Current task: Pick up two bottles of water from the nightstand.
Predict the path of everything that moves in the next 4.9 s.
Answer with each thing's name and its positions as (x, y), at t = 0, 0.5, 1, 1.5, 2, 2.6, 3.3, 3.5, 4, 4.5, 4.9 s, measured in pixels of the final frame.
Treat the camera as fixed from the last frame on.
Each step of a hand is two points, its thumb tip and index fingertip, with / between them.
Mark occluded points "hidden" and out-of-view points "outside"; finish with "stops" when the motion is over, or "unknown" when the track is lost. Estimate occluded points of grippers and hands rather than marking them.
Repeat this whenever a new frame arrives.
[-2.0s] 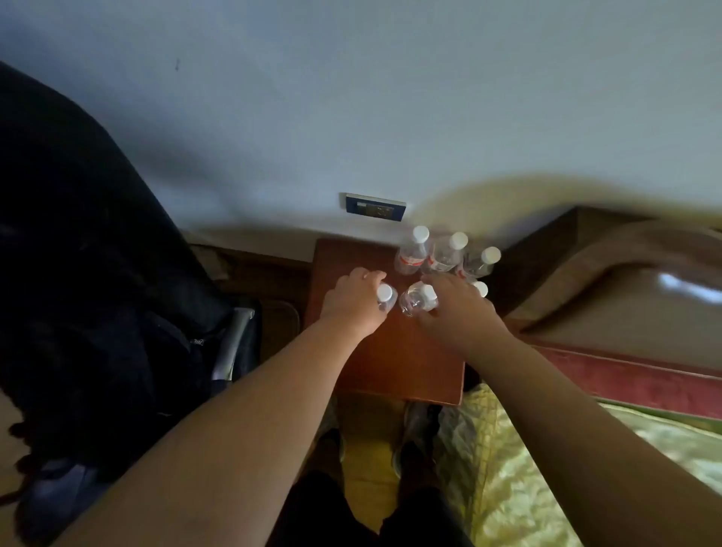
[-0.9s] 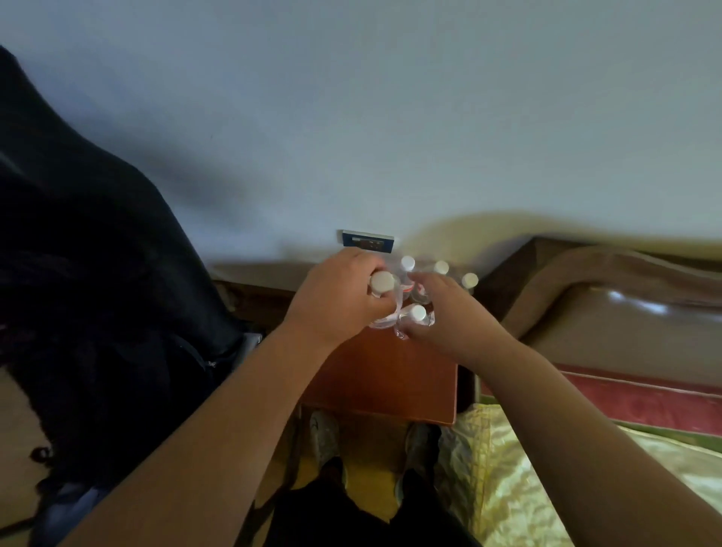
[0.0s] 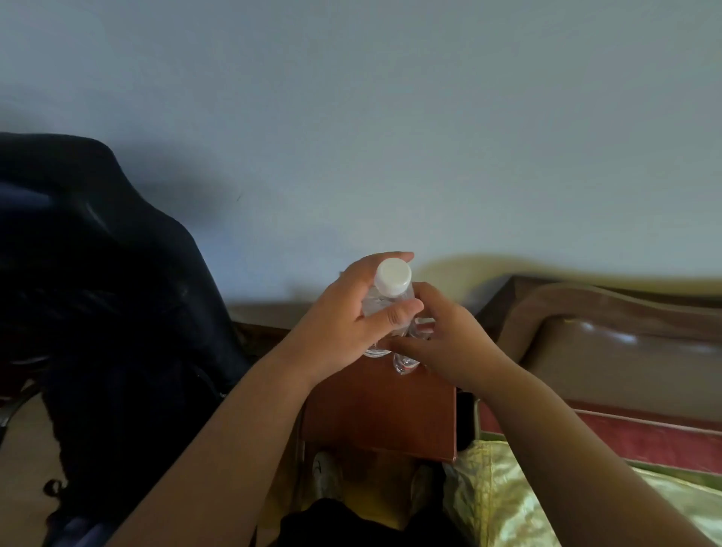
clear water bottle with white cap: (386, 309) (365, 311) (361, 305) (355, 305) (361, 304) (383, 276) (403, 292) (399, 293) (374, 282) (299, 298) (246, 279)
clear water bottle with white cap and red label: (406, 360) (406, 360) (406, 360) (405, 355) (411, 338) (457, 270) (485, 256) (485, 260) (455, 250) (412, 264) (368, 272)
left hand: (417, 301)/(411, 258) (392, 298)/(386, 281) (382, 294)/(379, 279) (374, 294)/(373, 280) (384, 294)/(381, 278) (414, 257)/(405, 230) (482, 278)/(453, 218) (482, 280)/(448, 225) (451, 277)/(430, 214) (322, 227)/(323, 207) (278, 215)/(280, 221)
right hand: (379, 342)/(393, 293) (406, 340)/(418, 304) (408, 355)/(410, 339) (412, 357)/(410, 344) (417, 338)/(421, 322) (475, 215)/(485, 202) (488, 184)/(518, 140) (489, 191)/(499, 136) (458, 265)/(460, 176) (394, 270)/(426, 191) (341, 272)/(378, 199)

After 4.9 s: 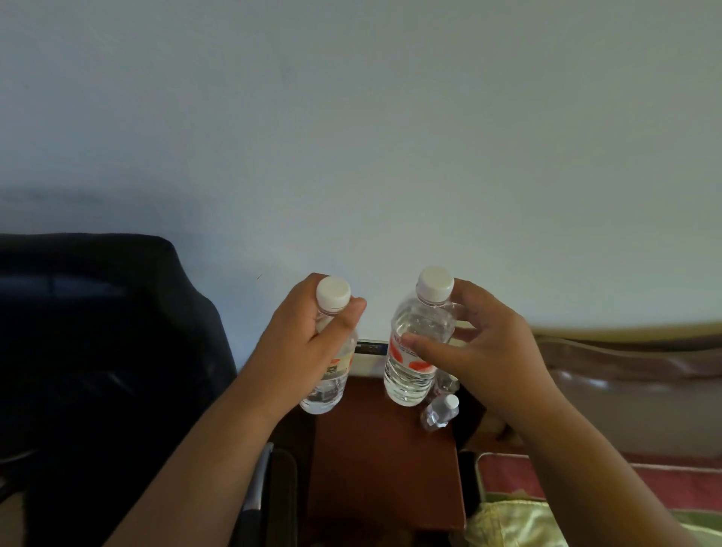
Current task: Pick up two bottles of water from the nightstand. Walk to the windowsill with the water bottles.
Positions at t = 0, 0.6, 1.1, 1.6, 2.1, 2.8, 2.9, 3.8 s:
clear water bottle with white cap: (329, 352) (371, 348) (345, 427) outside hidden hidden hidden hidden
clear water bottle with white cap and red label: (419, 341) (440, 324) (424, 371) outside hidden hidden hidden hidden
left hand: (358, 302)/(350, 305) (373, 305)/(358, 278) (326, 394)/(292, 353) outside unknown
right hand: (406, 342)/(425, 286) (427, 329)/(429, 273) (409, 385)/(393, 310) outside unknown

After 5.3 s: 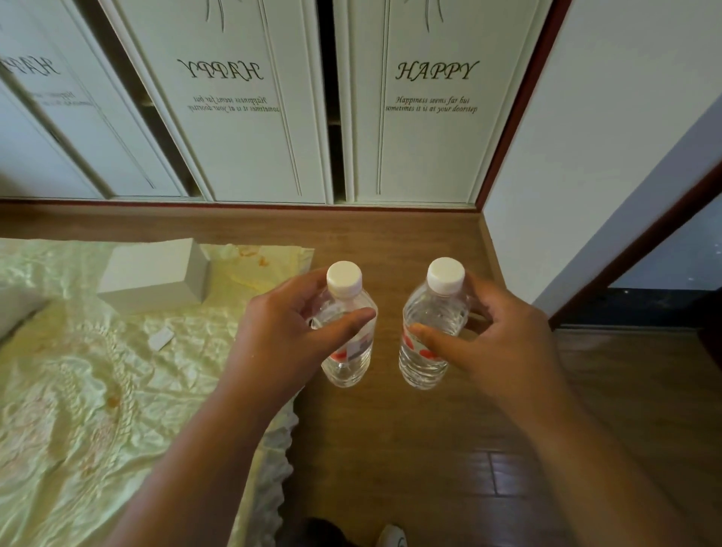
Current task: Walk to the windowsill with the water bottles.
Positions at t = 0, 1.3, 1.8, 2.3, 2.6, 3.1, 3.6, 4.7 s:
clear water bottle with white cap: (345, 328) (311, 139) (364, 97) (357, 79) (329, 48) (277, 36) (256, 22) (232, 22)
clear water bottle with white cap and red label: (432, 327) (358, 148) (403, 103) (394, 82) (365, 54) (309, 34) (286, 21) (250, 19)
left hand: (371, 318)/(348, 271) (322, 129)/(317, 120) (378, 88)/(364, 80) (368, 70)/(357, 66) (337, 38)/(331, 36) (284, 27)/(277, 24) (264, 13)/(248, 11) (236, 16)/(216, 12)
right hand: (416, 335)/(442, 270) (347, 146)/(369, 132) (397, 99)/(407, 88) (389, 78)/(398, 68) (359, 51)/(370, 40) (306, 32)/(312, 20) (282, 16)/(281, 15) (248, 19)/(236, 10)

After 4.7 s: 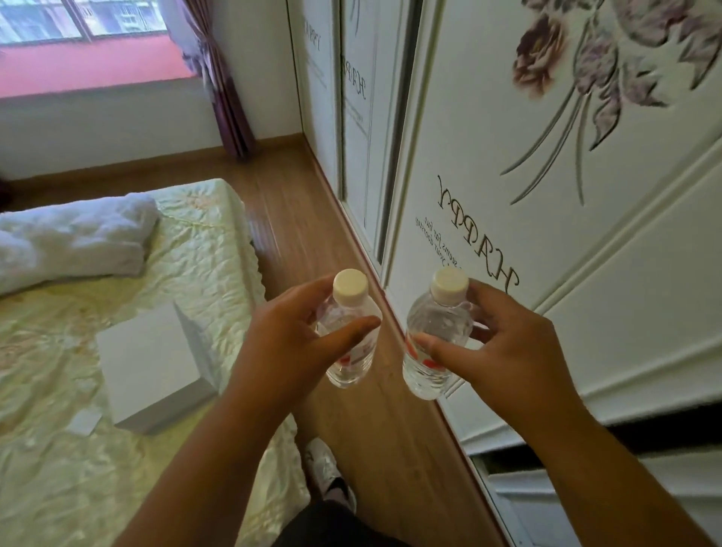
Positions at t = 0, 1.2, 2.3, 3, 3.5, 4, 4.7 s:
clear water bottle with white cap: (349, 332) (236, 112) (274, 46) (208, 30) outside outside outside
clear water bottle with white cap and red label: (437, 336) (291, 114) (313, 53) (247, 35) (253, 5) outside outside
left hand: (375, 327)/(356, 275) (253, 102)/(237, 83) (284, 41)/(273, 27) (217, 21)/(210, 18) outside outside outside
right hand: (418, 343)/(440, 281) (282, 111)/(292, 88) (306, 53)/(313, 37) (241, 36)/(248, 24) (247, 4)/outside outside outside

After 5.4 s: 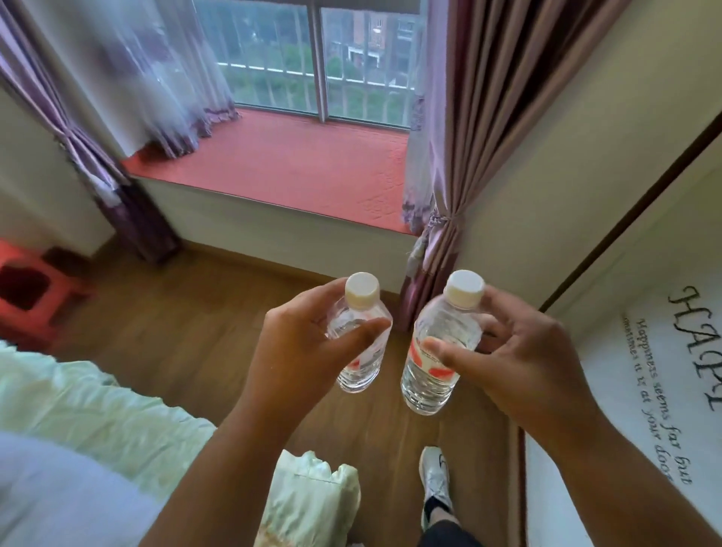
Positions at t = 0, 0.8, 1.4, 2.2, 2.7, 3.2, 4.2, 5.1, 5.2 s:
clear water bottle with white cap: (360, 335) (413, 202) (335, 160) (190, 137) (155, 97) (149, 90) (42, 73) (73, 49) (83, 46)
clear water bottle with white cap and red label: (442, 345) (467, 184) (385, 155) (240, 121) (195, 80) (178, 66) (76, 57) (97, 36) (105, 32)
left hand: (385, 326)/(368, 278) (427, 190)/(402, 168) (344, 152)/(329, 128) (200, 130)/(179, 111) (163, 86)/(140, 78) (153, 81)/(131, 76) (50, 65)/(40, 62) (81, 47)/(75, 43) (89, 42)/(84, 40)
right hand: (431, 356)/(448, 292) (459, 188)/(455, 151) (379, 161)/(375, 130) (235, 122)/(230, 101) (193, 87)/(182, 60) (175, 71)/(161, 48) (77, 65)/(69, 41) (93, 42)/(92, 25) (104, 40)/(99, 18)

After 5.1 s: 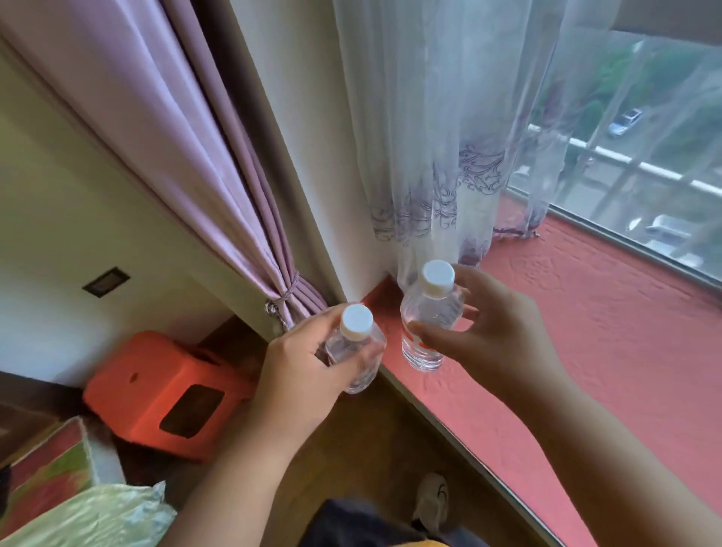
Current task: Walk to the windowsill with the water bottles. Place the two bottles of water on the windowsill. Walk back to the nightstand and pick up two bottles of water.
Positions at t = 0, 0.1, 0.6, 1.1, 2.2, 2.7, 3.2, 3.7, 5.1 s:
clear water bottle with white cap: (357, 350) (380, 330) (489, 239) (517, 210) (525, 235) (525, 246) (525, 245) (525, 246) hidden
clear water bottle with white cap and red label: (430, 317) (456, 304) (574, 260) (578, 248) (563, 261) (547, 258) (551, 260) (548, 261) hidden
left hand: (378, 351)/(364, 312) (399, 327)/(386, 295) (509, 245)/(513, 210) (536, 216)/(549, 191) (530, 237)/(537, 226) (527, 249)/(534, 239) (525, 254)/(531, 241) (530, 253)/(532, 242) outside
right hand: (413, 335)/(426, 276) (439, 318)/(456, 261) (550, 267)/(587, 224) (562, 249)/(600, 222) (557, 255)/(567, 259) (541, 262)/(550, 252) (542, 264)/(555, 253) (540, 269)/(554, 253) outside

